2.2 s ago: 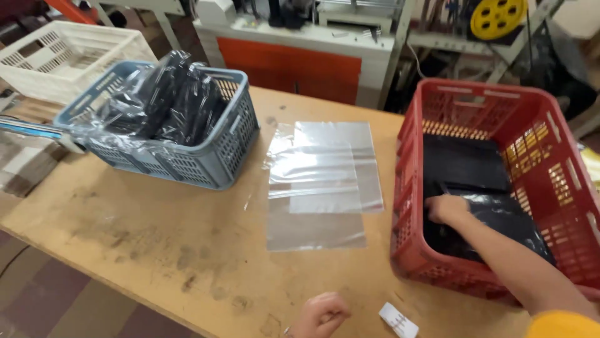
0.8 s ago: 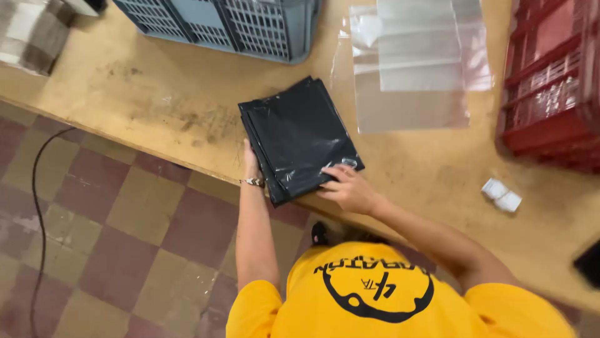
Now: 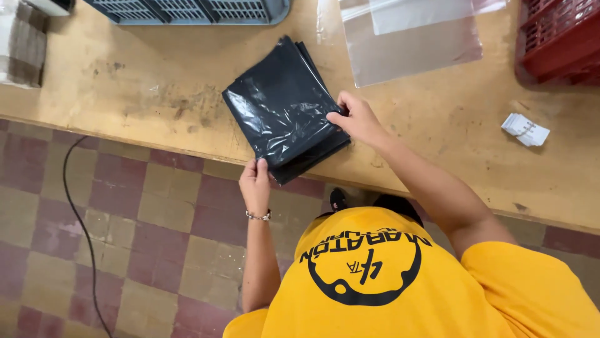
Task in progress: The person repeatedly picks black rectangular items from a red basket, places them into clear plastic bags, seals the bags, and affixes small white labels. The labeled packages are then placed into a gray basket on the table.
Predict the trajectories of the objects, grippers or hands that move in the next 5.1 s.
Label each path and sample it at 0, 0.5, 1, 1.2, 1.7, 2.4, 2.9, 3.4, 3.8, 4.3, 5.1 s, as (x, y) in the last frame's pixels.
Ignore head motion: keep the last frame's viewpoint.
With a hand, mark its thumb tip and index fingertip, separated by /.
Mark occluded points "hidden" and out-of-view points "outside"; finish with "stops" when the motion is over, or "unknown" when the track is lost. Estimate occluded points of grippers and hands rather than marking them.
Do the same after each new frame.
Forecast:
stack of folded black plastic bags: (286, 111) (281, 108) (284, 114) (283, 108) (280, 117) (280, 112) (280, 111) (281, 117) (280, 123) (336, 144) (355, 157)
clear plastic bag: (412, 38) (412, 38) (412, 38) (412, 38) (412, 38) (412, 38) (412, 38) (412, 38) (412, 38) (412, 38) outside
left hand: (265, 161)/(268, 167) (272, 172)/(270, 178) (265, 156)/(265, 167) (256, 140)/(257, 147) (271, 164)/(269, 159) (265, 160)/(264, 167) (265, 160)/(261, 168) (264, 172)/(266, 177) (259, 160)/(254, 164) (309, 160)/(302, 158) (386, 80)/(385, 62)
right hand: (329, 118)/(341, 116) (333, 133)/(344, 132) (329, 125)/(344, 129) (330, 119)/(346, 135) (331, 121)/(339, 118) (328, 122)/(341, 118) (324, 119)/(336, 121) (327, 132)/(330, 128) (318, 128)/(334, 123) (372, 157)/(377, 151) (412, 133)/(409, 130)

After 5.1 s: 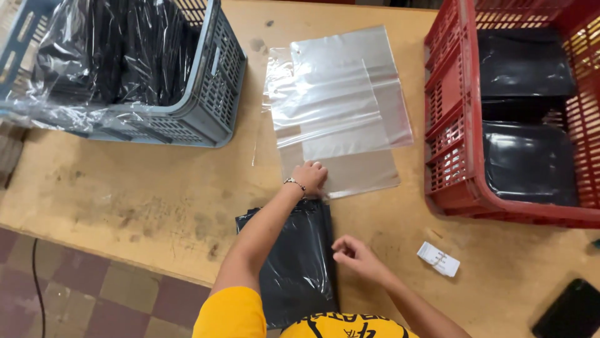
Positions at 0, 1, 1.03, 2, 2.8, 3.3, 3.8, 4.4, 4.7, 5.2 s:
clear plastic bag: (333, 133) (326, 133) (326, 133) (326, 132) (328, 134) (324, 130) (325, 132) (312, 131) (235, 166) (244, 223)
left hand: (322, 194)/(322, 177) (345, 188)/(344, 188) (345, 193)/(343, 193) (281, 117)/(272, 113) (290, 109)/(288, 107) (295, 110)/(291, 109) (283, 106)/(282, 109) (337, 193)/(341, 185) (274, 197)/(272, 199) (267, 239)/(268, 242)
right hand: (335, 256)/(334, 252) (279, 130)/(276, 111) (281, 121)/(280, 103) (290, 136)/(301, 116) (293, 107)/(297, 105) (295, 104)/(299, 104) (304, 95)/(311, 93) (285, 98)/(292, 97) (278, 209)/(278, 200) (290, 244)/(295, 245)

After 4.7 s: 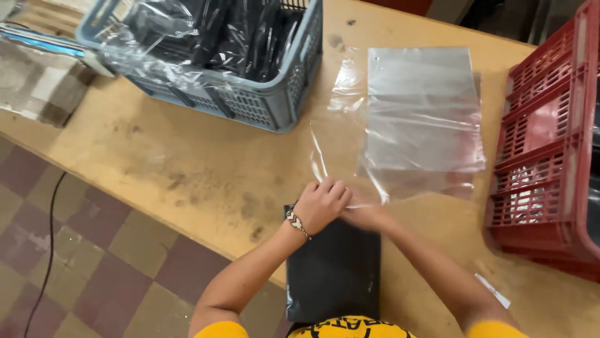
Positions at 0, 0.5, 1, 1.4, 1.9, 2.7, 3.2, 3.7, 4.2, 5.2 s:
stack of folded black plastic bags: (333, 263) (333, 263) (333, 263) (333, 263) (333, 263) (333, 263) (333, 263) (333, 263) (343, 255) (341, 256)
clear plastic bag: (349, 155) (342, 190) (338, 206) (337, 197) (318, 206) (318, 213) (338, 160) (335, 162) (343, 172) (345, 179)
left hand: (347, 194)/(343, 195) (313, 233)/(313, 236) (320, 236)/(311, 239) (321, 238)/(318, 235) (271, 238)/(264, 239) (273, 222)/(269, 221) (285, 197)/(288, 192) (301, 201)/(300, 202) (306, 211)/(308, 209) (309, 205)/(300, 210)
right hand: (334, 206)/(336, 197) (343, 243)/(348, 246) (334, 239)/(349, 247) (331, 241)/(338, 242) (389, 232)/(395, 238) (376, 224)/(397, 237) (384, 191)/(386, 192) (371, 197)/(377, 196) (385, 220)/(381, 215) (382, 212)/(398, 224)

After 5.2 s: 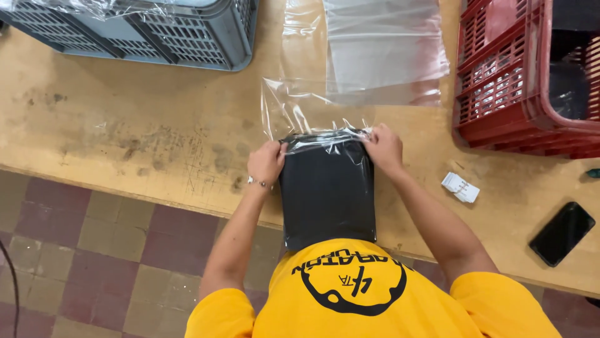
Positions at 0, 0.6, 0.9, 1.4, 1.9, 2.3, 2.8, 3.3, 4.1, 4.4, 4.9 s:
clear plastic bag: (317, 113) (314, 116) (319, 113) (326, 119) (336, 126) (328, 119) (334, 111) (328, 110) (324, 129) (323, 167) (329, 184)
left hand: (287, 148)/(278, 155) (275, 163)/(272, 162) (273, 152)/(269, 155) (293, 161)/(300, 154) (294, 163)/(299, 161) (284, 155)/(288, 155) (296, 140)/(287, 139) (292, 135)/(287, 138) (273, 171)/(274, 169) (275, 215)/(276, 207) (254, 180)/(258, 181)
right hand: (359, 139)/(376, 146) (364, 132)/(360, 130) (367, 134)/(364, 133) (365, 150)/(361, 150) (365, 169)/(364, 173) (380, 158)/(385, 154) (364, 145)/(381, 147) (359, 139)/(379, 141) (378, 151)/(383, 152) (376, 194)/(378, 188) (404, 176)/(406, 184)

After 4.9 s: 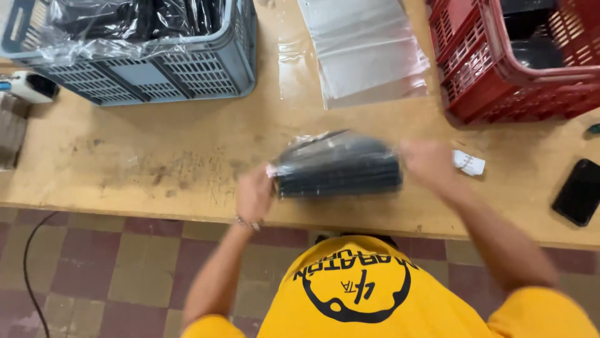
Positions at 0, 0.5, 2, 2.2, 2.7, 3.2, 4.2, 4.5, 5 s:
stack of folded black plastic bags: (337, 169) (292, 87) (311, 157) stops
clear plastic bag: (337, 161) (296, 81) (327, 164) (327, 164) (327, 164) (327, 164) (327, 164) (322, 161) (320, 166)
bundle of white labels: (468, 163) (468, 163) (456, 177) (457, 176) (458, 176) (454, 176) (468, 169) stops
single white label: hidden hidden hidden hidden hidden hidden (428, 202) (411, 210) (361, 199)
left hand: (270, 168)/(273, 171) (203, 120)/(209, 150) (453, 178)/(448, 174) (454, 177)/(448, 175) (458, 177)/(452, 173) (457, 175)/(450, 177) (414, 203)/(407, 201) (364, 208)/(360, 208) (381, 224)/(373, 228)
right hand: (405, 146)/(409, 154) (401, 14)/(417, 32) (452, 183)/(463, 170) (453, 179)/(464, 170) (459, 178)/(468, 170) (458, 177)/(467, 169) (431, 200)/(434, 198) (416, 207)/(409, 202) (363, 202)/(361, 201)

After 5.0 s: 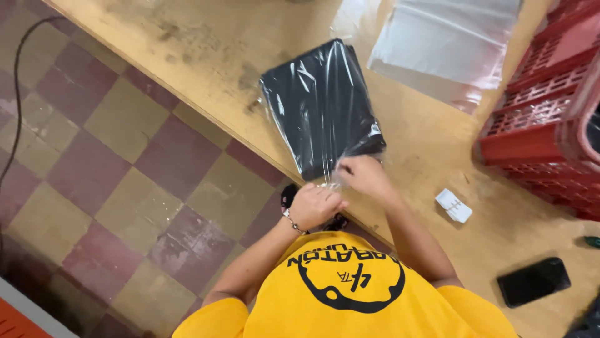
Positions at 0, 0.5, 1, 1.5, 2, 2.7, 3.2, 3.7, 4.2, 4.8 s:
stack of folded black plastic bags: (322, 108) (317, 104) (315, 110) (318, 121) (329, 140) (322, 132) outside outside outside outside
clear plastic bag: (323, 117) (319, 117) (319, 122) (322, 134) (330, 156) (323, 145) outside outside outside outside
single white label: (341, 171) (315, 129) (319, 103) (325, 118) (332, 134) (318, 114) outside outside outside hidden
left hand: (344, 203)/(334, 202) (336, 203)/(328, 201) (324, 213)/(321, 207) (312, 218)/(312, 214) (276, 213)/(270, 214) (279, 155)/(275, 173) outside/(51, 21) outside outside/(99, 4) (352, 70)/(358, 67)
right hand: (341, 175)/(340, 173) (321, 131)/(318, 115) (331, 168)/(351, 127) (349, 172)/(360, 162) (385, 241)/(384, 241) (356, 152)/(340, 154) (298, 7)/(301, 3) outside outside (361, 97)/(364, 95)

